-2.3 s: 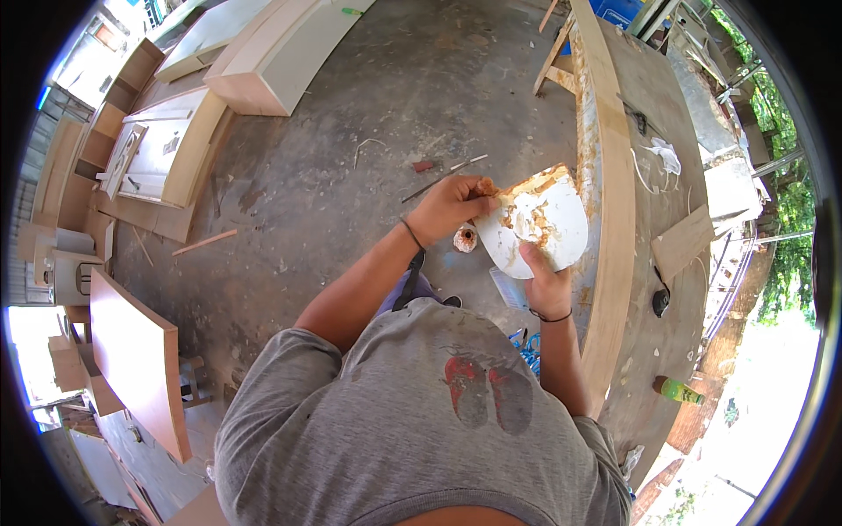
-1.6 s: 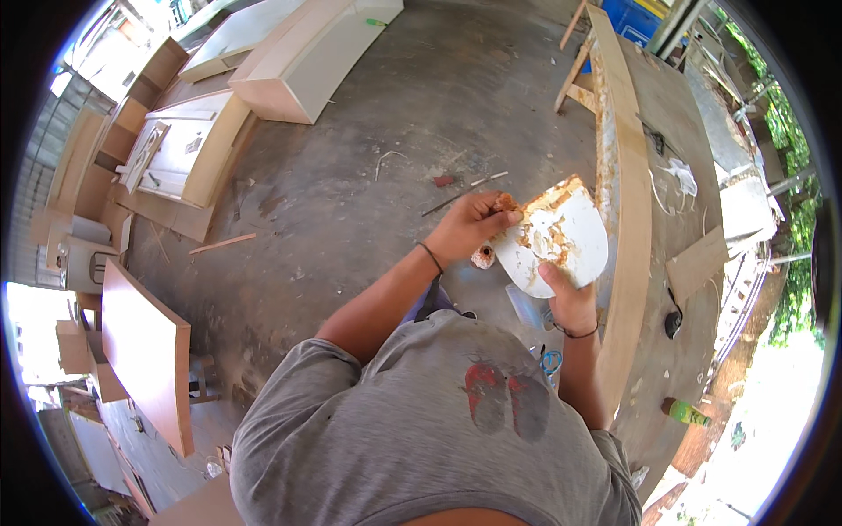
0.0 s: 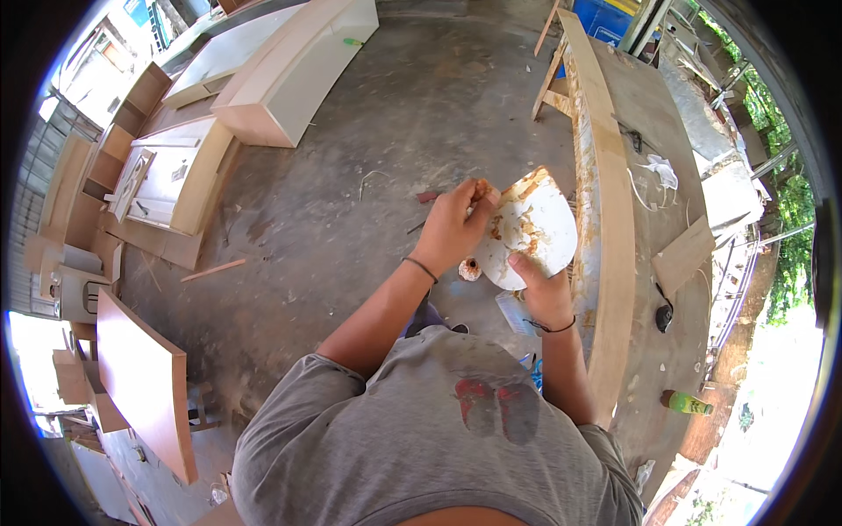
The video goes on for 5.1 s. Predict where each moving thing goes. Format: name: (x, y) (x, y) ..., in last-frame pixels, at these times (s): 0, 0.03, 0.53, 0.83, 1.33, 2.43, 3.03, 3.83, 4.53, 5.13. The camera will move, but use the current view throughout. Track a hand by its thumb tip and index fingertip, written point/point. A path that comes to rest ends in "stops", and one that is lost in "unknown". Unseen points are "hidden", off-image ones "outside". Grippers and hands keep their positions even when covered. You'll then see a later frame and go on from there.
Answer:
white glue-stained plastic spreader: (529, 230) (528, 230) (504, 236) (514, 240) (502, 252) (487, 252) (495, 254) (539, 246) (545, 254) (467, 271)
left hand: (490, 191)/(488, 201) (494, 195)/(492, 201) (479, 186)/(482, 206) (488, 216)/(482, 221) (470, 177)/(478, 178) (494, 184)/(494, 198) (496, 189)/(492, 197) (485, 198)/(496, 209) (491, 191)/(502, 198) (486, 193)/(483, 204)
right hand: (513, 258)/(514, 235) (513, 258)/(514, 236) (494, 263)/(494, 244) (511, 258)/(509, 235) (503, 275)/(502, 254) (481, 276)/(475, 257) (505, 274)/(496, 249) (525, 264)/(527, 247) (511, 277)/(514, 250) (468, 301)/(466, 270)

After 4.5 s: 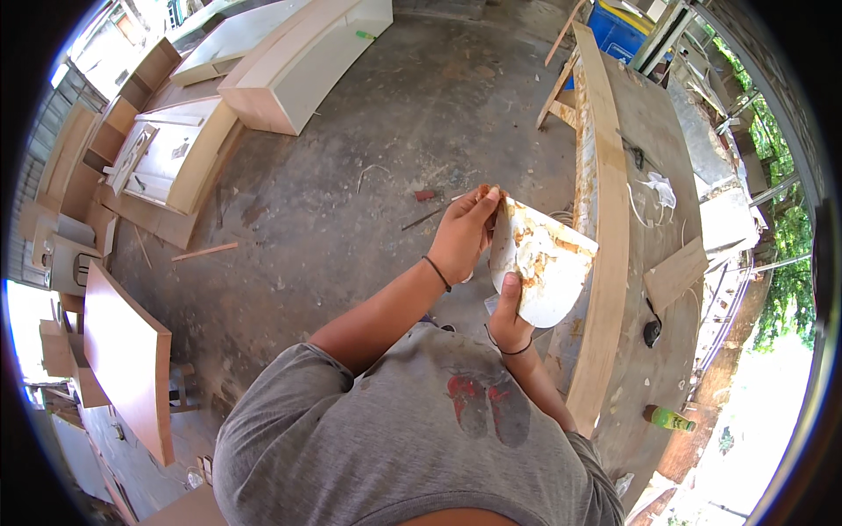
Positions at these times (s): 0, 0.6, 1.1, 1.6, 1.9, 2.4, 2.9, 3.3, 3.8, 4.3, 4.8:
white glue-stained plastic spreader: (541, 259) (462, 269) (538, 243) (520, 247) (540, 241) (487, 261) (503, 246) (495, 259) stops
left hand: (493, 192)/(503, 200) (487, 194)/(483, 204) (500, 211)/(502, 215) (456, 168)/(458, 192) (472, 174)/(472, 190) (457, 167)/(462, 178) (483, 215)/(487, 217) (481, 213)/(480, 222) (484, 213)/(477, 219) (490, 215)/(482, 225) (445, 183)/(451, 198)
right hand: (505, 279)/(511, 253) (460, 299)/(461, 267) (528, 268)/(530, 243) (506, 277)/(517, 247) (526, 269)/(537, 241) (489, 283)/(492, 251) (519, 289)/(574, 226) (498, 279)/(499, 256) (505, 275)/(503, 254) (496, 284)/(493, 265) (502, 281)/(503, 259)

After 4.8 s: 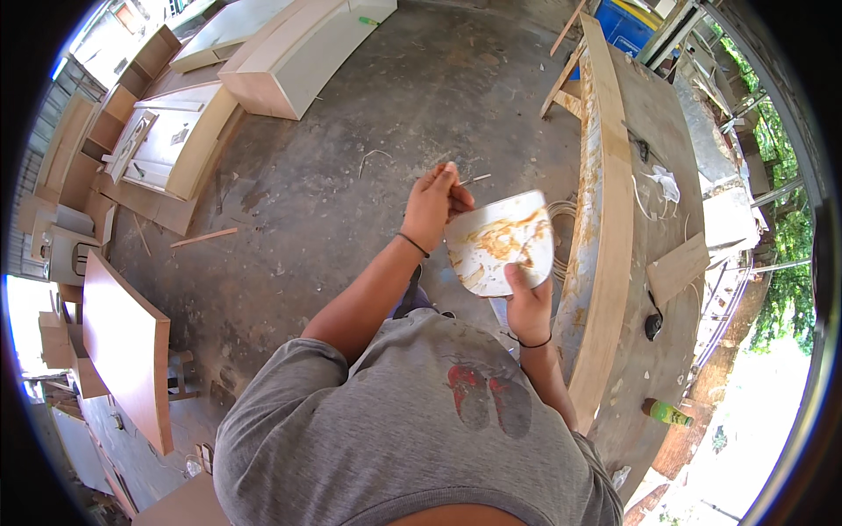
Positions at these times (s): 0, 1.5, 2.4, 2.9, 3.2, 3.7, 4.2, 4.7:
white glue-stained plastic spreader: (501, 242) (503, 226) (507, 217) (495, 186) (412, 191) (394, 172) (386, 156) (393, 162)
left hand: (453, 167)/(458, 182) (459, 172)/(469, 181) (489, 172)/(480, 183) (433, 114)/(464, 137) (435, 99)/(489, 133) (468, 115)/(496, 186) (469, 110)/(489, 175) (477, 106)/(505, 173)
right hand: (509, 268)/(510, 246) (499, 259)/(503, 236) (517, 243)/(512, 221) (497, 217)/(493, 201) (449, 253)/(438, 213) (491, 173)/(492, 163) (483, 167)/(485, 153) (510, 156)/(511, 152)

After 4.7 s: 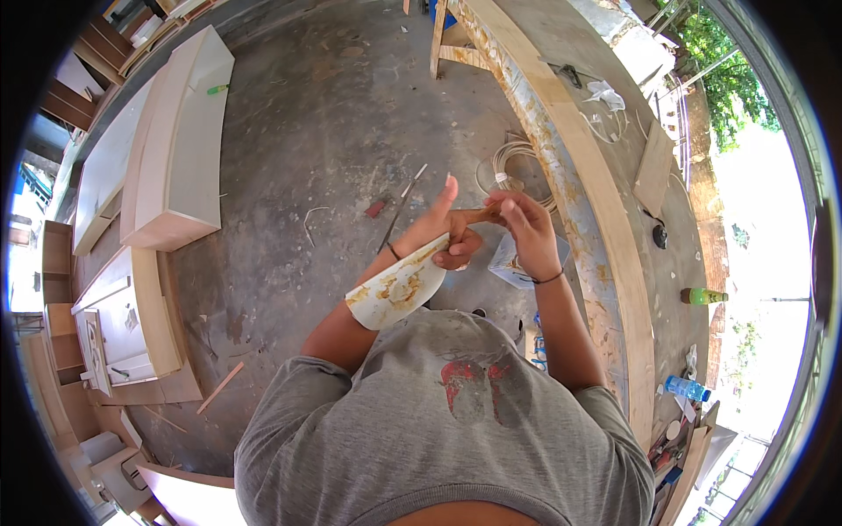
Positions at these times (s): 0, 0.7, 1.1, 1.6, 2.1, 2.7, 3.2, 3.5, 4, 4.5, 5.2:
white glue-stained plastic spreader: (397, 287) (423, 317) (432, 309) (427, 291) (438, 298) (433, 304) (431, 285) (378, 268) (314, 267) (386, 240) (379, 239)
left hand: (445, 176)/(504, 224) (483, 214)/(488, 249) (468, 204)/(478, 250) (464, 193)/(497, 204) (464, 206)/(519, 192) (497, 222)/(507, 194) (456, 201)/(451, 181) (375, 175)/(391, 182) (341, 170)/(343, 185) (438, 151)/(432, 169) (394, 146)/(418, 167)
right hand: (502, 204)/(496, 195) (501, 231)/(501, 227) (494, 244)/(496, 241) (487, 234)/(499, 219) (511, 190)/(523, 177) (496, 196)/(496, 197) (489, 216)/(491, 221) (571, 241)/(550, 242) (561, 341)/(552, 336) (537, 389)/(519, 377) (605, 366)/(595, 333)

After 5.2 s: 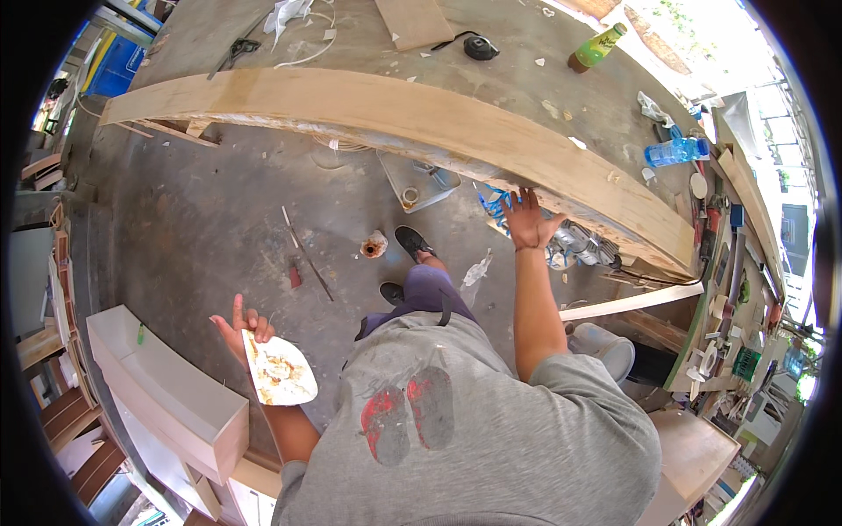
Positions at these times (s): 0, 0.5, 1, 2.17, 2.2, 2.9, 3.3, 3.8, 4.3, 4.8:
white glue-stained plastic spreader: (279, 370) (273, 382) (305, 287) (524, 142) (522, 137) (522, 115) (513, 109) (520, 112) (540, 117) (524, 114)
left hand: (208, 319)/(240, 293) (200, 329)/(231, 299) (243, 229)/(276, 198) (401, 139)/(401, 146) (402, 139)/(401, 146) (393, 141)/(401, 148) unknown
right hand: (570, 213)/(532, 187) (544, 204)/(510, 169) (401, 237)/(413, 193) (541, 151)/(547, 137) (541, 147)/(547, 133) (547, 118)/(539, 102) (552, 109)/(532, 98) (556, 112)/(539, 100) (572, 117)/(560, 104) (562, 112)/(546, 102)

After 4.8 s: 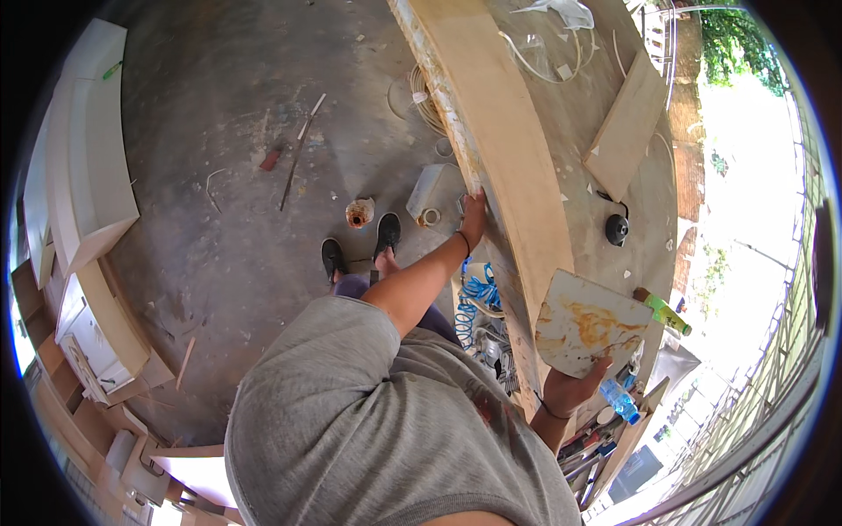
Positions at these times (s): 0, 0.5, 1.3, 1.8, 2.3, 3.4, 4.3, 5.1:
white glue-stained plastic spreader: (589, 325) (589, 320) (591, 316) (589, 303) (569, 301) (485, 233) (414, 253) (428, 290)
left hand: (475, 188)/(474, 191) (506, 224)/(492, 211) (506, 221)/(486, 199) (492, 258)/(492, 247) (469, 212)/(469, 204) (438, 204)/(433, 216) (329, 205)/(353, 174) (379, 237)/(350, 213)
right hand: (608, 363)/(607, 332) (609, 358)/(610, 323) (612, 354)/(610, 321) (597, 338)/(609, 309) (573, 330)/(590, 298) (504, 256)/(504, 219) (448, 280)/(420, 268) (436, 288)/(444, 276)

